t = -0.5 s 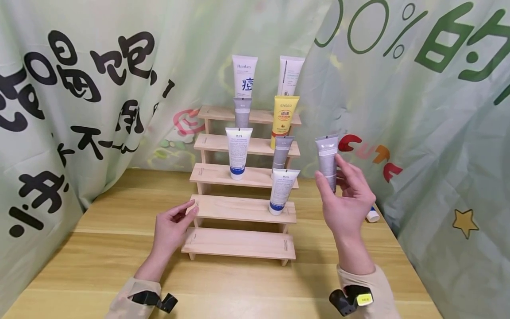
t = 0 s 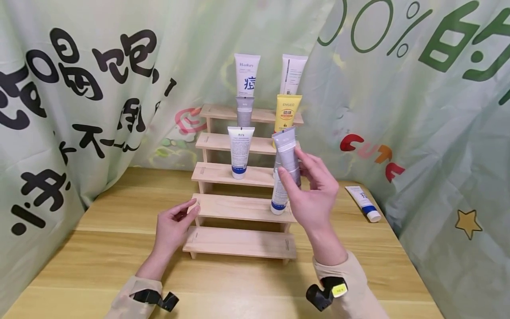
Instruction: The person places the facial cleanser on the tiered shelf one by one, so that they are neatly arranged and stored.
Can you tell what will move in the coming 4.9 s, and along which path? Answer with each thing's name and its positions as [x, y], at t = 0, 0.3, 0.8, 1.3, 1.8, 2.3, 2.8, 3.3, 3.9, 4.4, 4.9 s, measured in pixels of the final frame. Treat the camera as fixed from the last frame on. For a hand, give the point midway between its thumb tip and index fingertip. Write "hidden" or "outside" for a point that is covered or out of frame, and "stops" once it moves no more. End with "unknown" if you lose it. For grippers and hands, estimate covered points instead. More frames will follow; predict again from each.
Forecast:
gray cleanser tube: [288, 157] [269, 153] [242, 165] [241, 178] [239, 184] [238, 190] stops
right hand: [294, 159] [273, 156] [248, 165] [245, 177] [242, 185] [241, 188] [242, 189] [254, 190] [316, 192] [354, 187] [363, 187]

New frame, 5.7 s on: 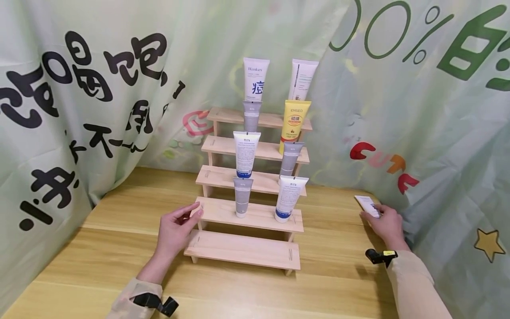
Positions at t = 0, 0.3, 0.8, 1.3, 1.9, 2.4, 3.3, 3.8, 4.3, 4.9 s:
white Hunfury cleanser tube with blue band: [371, 209] [371, 209] [372, 207] [375, 203] [378, 200] [370, 214] [321, 221] [299, 227] [286, 234] [284, 239]
right hand: [377, 210] [378, 209] [379, 206] [380, 196] [385, 194] [379, 208] [332, 216] [308, 224] [296, 233] [294, 235]

